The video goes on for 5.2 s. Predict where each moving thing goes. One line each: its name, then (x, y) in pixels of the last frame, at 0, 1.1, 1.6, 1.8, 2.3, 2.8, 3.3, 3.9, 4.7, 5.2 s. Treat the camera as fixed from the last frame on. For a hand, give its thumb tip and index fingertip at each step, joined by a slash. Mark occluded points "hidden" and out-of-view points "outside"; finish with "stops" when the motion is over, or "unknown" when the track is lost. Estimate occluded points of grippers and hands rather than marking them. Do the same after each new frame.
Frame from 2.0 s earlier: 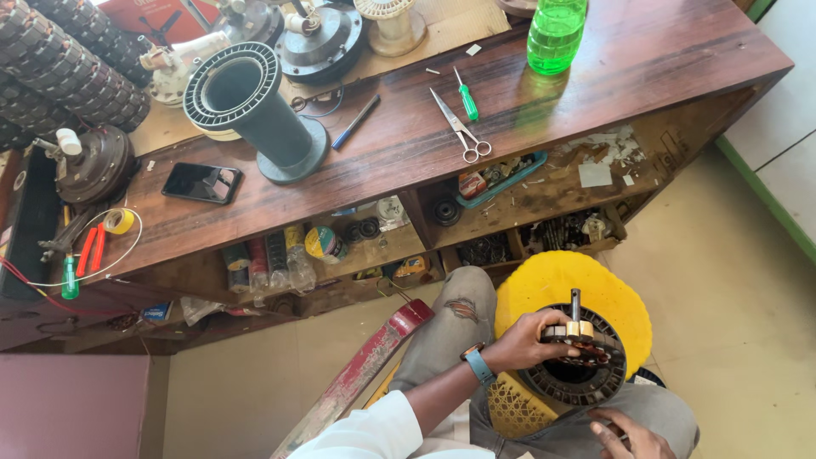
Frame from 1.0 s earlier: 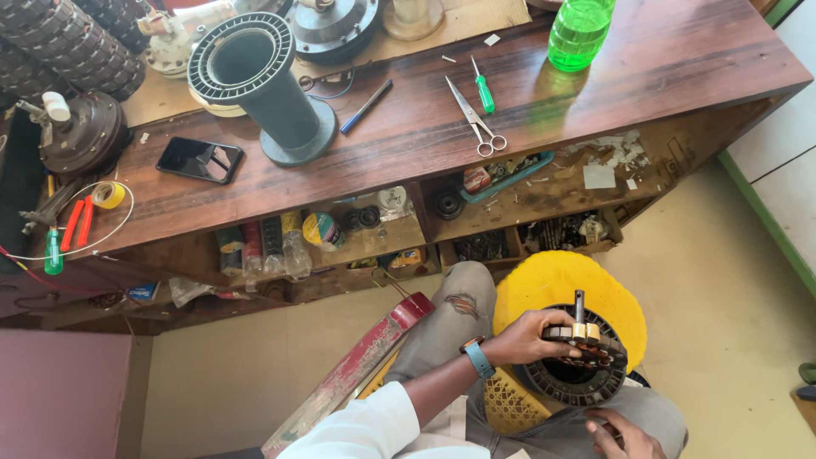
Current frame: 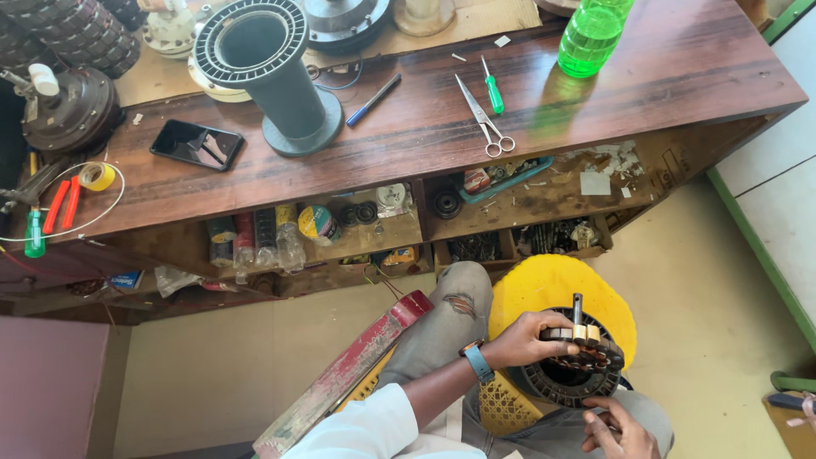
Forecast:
motor stator with metal shaft: (581, 344) (562, 342) (559, 336) (559, 340) (559, 359) (575, 369) (580, 370) (554, 365) (543, 343) (539, 351)
left hand: (574, 353)/(576, 335) (554, 352)/(558, 328) (551, 345)/(554, 321) (552, 349)/(554, 324) (545, 371)/(550, 346) (560, 369)/(569, 338) (571, 382)/(574, 347) (553, 376)/(547, 352) (531, 352)/(530, 327) (524, 346)/(522, 297)
right hand: (587, 416)/(586, 406) (568, 411)/(572, 399) (569, 405)/(574, 397) (569, 411)/(572, 402) (549, 432)/(547, 422) (561, 444)/(564, 426) (567, 445)/(571, 429) (575, 438)/(567, 440) (564, 337)/(559, 334) (545, 324)/(542, 320)

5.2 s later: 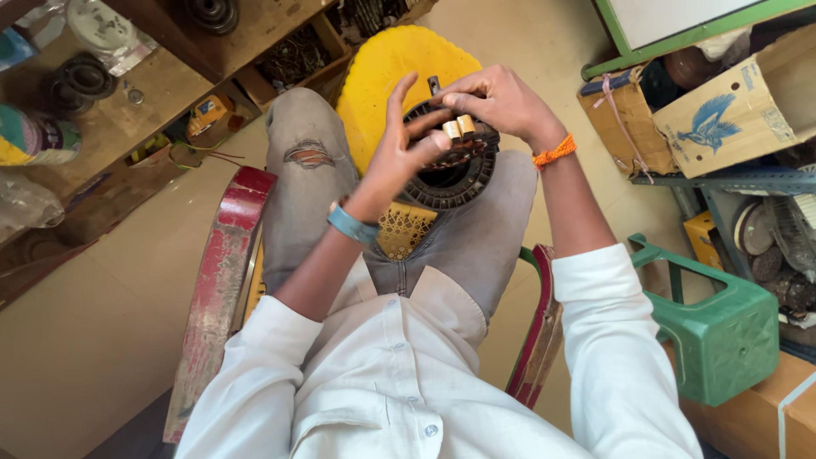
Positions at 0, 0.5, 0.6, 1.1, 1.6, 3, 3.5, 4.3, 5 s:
motor stator with metal shaft: (459, 136) (446, 136) (437, 142) (448, 158) (468, 168) (447, 157) (465, 162) (464, 165) (463, 177)
left hand: (444, 139)/(414, 78) (416, 111)/(429, 103) (416, 119)/(428, 112) (455, 177)/(442, 140) (466, 180)/(454, 160) (424, 144)/(430, 131) (468, 178)/(458, 148) (462, 180)/(438, 123) (428, 145)/(451, 142)
right hand: (450, 100)/(442, 98) (448, 99)/(446, 97) (448, 116)/(447, 111) (459, 222)/(458, 225) (518, 158)/(521, 155) (472, 163)/(484, 168) (505, 208)/(512, 209) (451, 117)/(469, 110) (476, 164)/(493, 162)

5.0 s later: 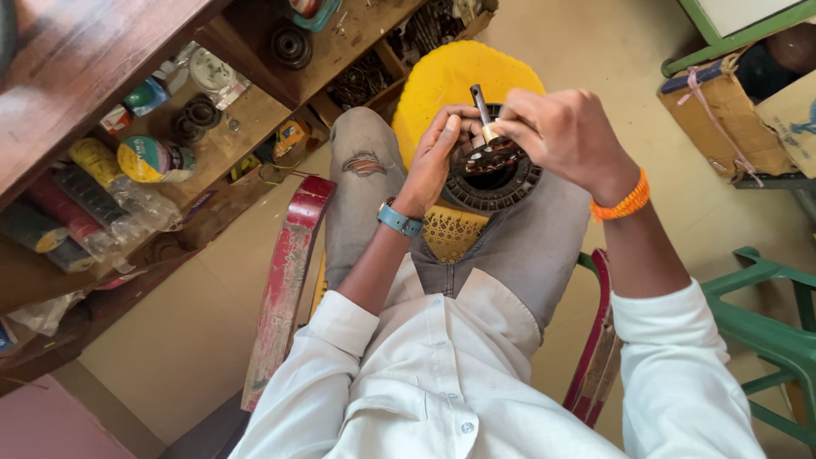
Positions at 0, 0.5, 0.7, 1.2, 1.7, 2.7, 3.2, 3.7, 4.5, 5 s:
motor stator with metal shaft: (492, 148) (502, 134) (506, 133) (500, 120) (507, 86) (487, 94) (484, 97) (473, 100) (455, 119) (478, 120)
left hand: (455, 117)/(479, 114) (510, 151)/(493, 111) (514, 147)/(499, 124) (501, 133)/(486, 114) (508, 101)/(491, 82) (487, 109)/(472, 89) (480, 111)/(469, 86) (474, 116)/(458, 88) (437, 108)/(444, 93) (484, 140)/(477, 100)
right hand: (494, 124)/(513, 122) (505, 203)/(516, 195) (512, 200)/(521, 192) (507, 179)/(498, 178) (538, 135)/(535, 121) (515, 147)/(508, 155) (557, 84)/(546, 94) (473, 50)/(467, 54) (460, 116)/(456, 118) (512, 169)/(507, 166)

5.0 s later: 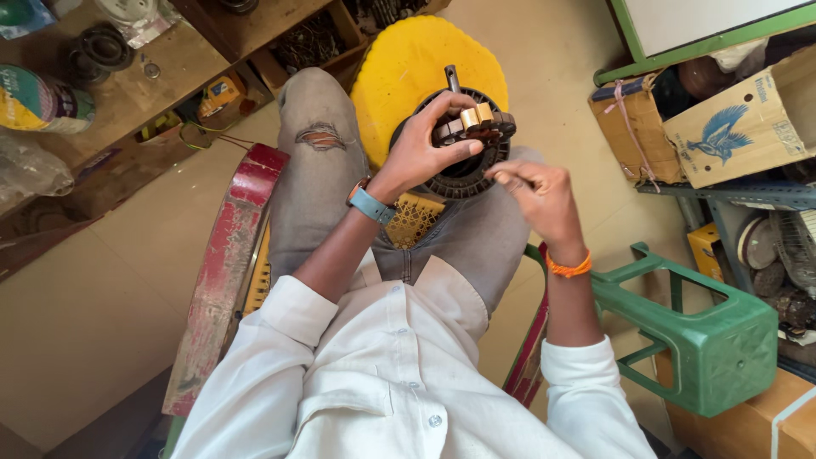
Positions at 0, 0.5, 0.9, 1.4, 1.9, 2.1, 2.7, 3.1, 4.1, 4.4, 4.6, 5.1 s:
motor stator with metal shaft: (474, 125) (485, 140) (469, 128) (452, 111) (445, 114) (439, 118) (467, 125) (499, 113) (503, 160) (505, 153) (504, 148) (502, 112)
left hand: (478, 147)/(474, 104) (479, 154)/(476, 122) (462, 143)/(456, 112) (445, 130)/(436, 103) (435, 124)/(403, 43) (436, 126)/(429, 72) (471, 149)/(459, 104) (500, 128)/(486, 106) (496, 173)/(503, 151) (501, 168)/(505, 146) (500, 162)/(504, 140) (497, 129)/(494, 106)
right hand: (500, 178)/(495, 174) (545, 146)/(542, 138) (497, 93)/(489, 86) (452, 48)/(445, 44) (402, 51)/(409, 45) (434, 86)/(436, 85) (470, 194)/(474, 192) (523, 179)/(521, 168) (560, 160)/(562, 126) (552, 154)/(545, 146) (563, 140)/(556, 144) (634, 167)/(604, 175)

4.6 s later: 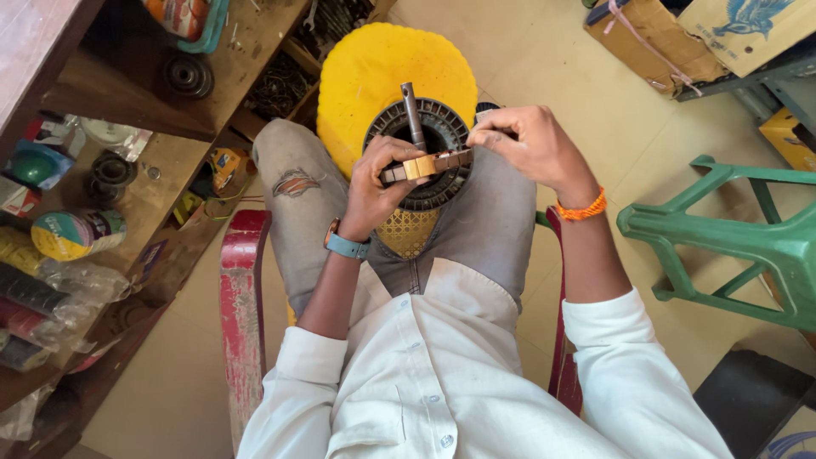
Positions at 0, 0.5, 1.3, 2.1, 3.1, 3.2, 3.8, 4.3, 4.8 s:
motor stator with metal shaft: (423, 166) (412, 130) (405, 121) (403, 98) (392, 148) (393, 142) (390, 130) (387, 144) (397, 151)
left hand: (426, 180)/(419, 160) (415, 147)/(401, 127) (407, 137)/(388, 116) (402, 115)/(386, 91) (392, 165)/(371, 141) (393, 160)/(373, 137) (357, 113)/(346, 71) (360, 130)/(375, 119) (407, 165)/(383, 129)
right hand: (478, 138)/(477, 141) (563, 139)/(539, 154) (479, 176)/(478, 156) (432, 152)/(431, 149) (405, 99)/(409, 105) (398, 93)/(404, 97) (371, 77)/(375, 70) (382, 119)/(393, 115) (446, 177)/(448, 177)

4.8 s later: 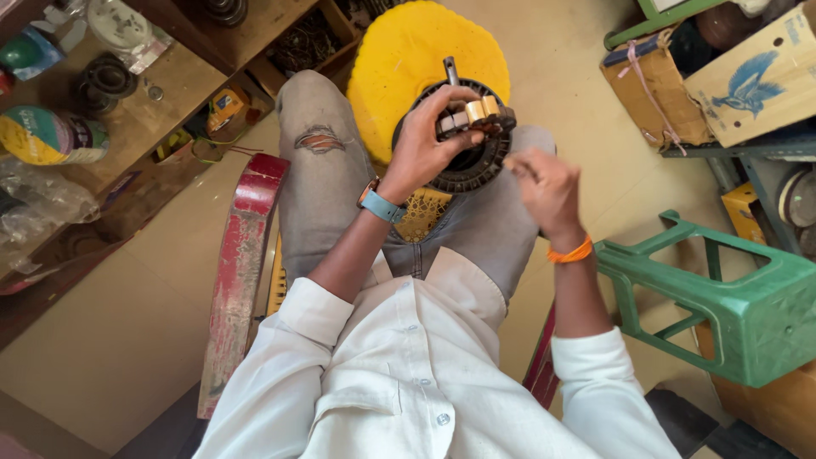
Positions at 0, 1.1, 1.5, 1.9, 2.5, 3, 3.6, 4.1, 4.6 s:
motor stator with metal shaft: (476, 120) (463, 104) (462, 115) (472, 117) (475, 125) (472, 112) (469, 116) (481, 121) (478, 116)
left hand: (479, 137)/(470, 94) (424, 62)/(432, 42) (446, 101)/(456, 88) (484, 135)/(470, 93) (479, 141)/(459, 122) (426, 75)/(429, 39) (455, 112)/(460, 98) (486, 138)/(478, 105) (485, 135)/(477, 95)
right hand: (508, 160)/(510, 160) (458, 65)/(454, 65) (464, 87)/(472, 76) (481, 160)/(483, 158) (507, 100)/(516, 97) (457, 69)/(455, 61) (486, 131)/(492, 129) (542, 149)/(543, 145) (490, 73)/(498, 70)

